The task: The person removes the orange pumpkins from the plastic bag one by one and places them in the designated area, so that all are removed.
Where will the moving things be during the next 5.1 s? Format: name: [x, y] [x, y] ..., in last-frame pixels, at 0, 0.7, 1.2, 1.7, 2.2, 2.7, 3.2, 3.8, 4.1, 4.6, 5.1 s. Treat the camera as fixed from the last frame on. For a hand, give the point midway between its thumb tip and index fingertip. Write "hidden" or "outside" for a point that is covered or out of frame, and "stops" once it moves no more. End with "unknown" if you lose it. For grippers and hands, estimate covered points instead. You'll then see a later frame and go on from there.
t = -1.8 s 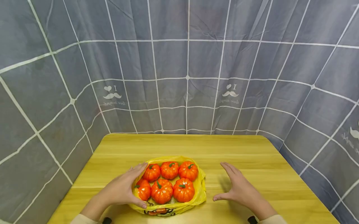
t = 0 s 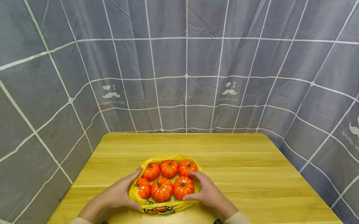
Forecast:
small orange pumpkin: [183, 188] [184, 188] [191, 174] [208, 163] [220, 160] [234, 161] [240, 159] [246, 160] stops
right hand: [184, 186] [181, 187] [190, 174] [207, 163] [220, 159] [234, 160] [241, 160] [248, 160] [249, 155] [228, 151] [198, 165]

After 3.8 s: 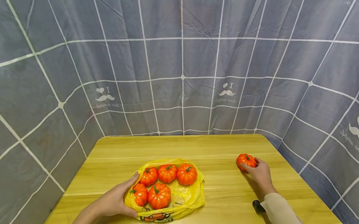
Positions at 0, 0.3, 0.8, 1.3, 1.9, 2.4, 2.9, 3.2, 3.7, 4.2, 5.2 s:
small orange pumpkin: [186, 174] [186, 174] [186, 174] [186, 174] [186, 174] [186, 174] [187, 174] [187, 173] [196, 163] [218, 161] [232, 163]
right hand: [247, 162] [248, 156] [227, 153] [196, 168] [186, 174] [186, 175] [186, 174] [186, 172] [196, 163] [219, 160] [234, 162]

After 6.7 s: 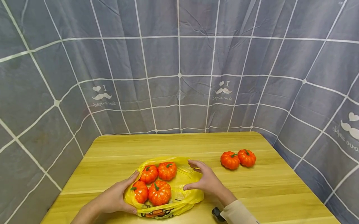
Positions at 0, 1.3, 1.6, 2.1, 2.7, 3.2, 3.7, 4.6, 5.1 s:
small orange pumpkin: [159, 193] [159, 194] [159, 194] [163, 184] [187, 161] [211, 159] [212, 160] stops
right hand: [184, 174] [157, 193] [156, 194] [161, 184] [187, 161] [210, 158] [211, 159] [207, 156] [191, 159]

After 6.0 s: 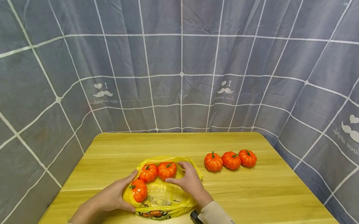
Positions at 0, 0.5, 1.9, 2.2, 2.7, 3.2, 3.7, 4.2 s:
small orange pumpkin: [167, 171] [167, 171] [175, 170] [186, 168] [209, 171] [231, 176] [250, 178] [253, 177]
right hand: [169, 171] [167, 172] [175, 171] [187, 169] [211, 172] [234, 177] [252, 180] [256, 179]

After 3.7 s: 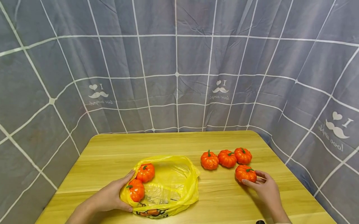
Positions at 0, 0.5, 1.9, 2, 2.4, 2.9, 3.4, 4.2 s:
right hand: [247, 176] [251, 175] [211, 172] [204, 174] [184, 177] [165, 182] [151, 189] [137, 191]

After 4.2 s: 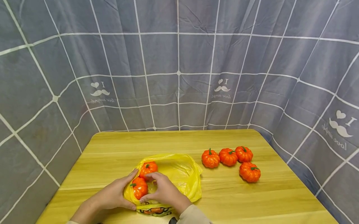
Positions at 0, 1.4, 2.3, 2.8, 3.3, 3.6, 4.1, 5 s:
small orange pumpkin: [140, 188] [150, 185] [187, 171] [213, 171] [230, 174] stops
right hand: [139, 189] [150, 185] [188, 172] [214, 171] [232, 175] [233, 176] [233, 174] [194, 169]

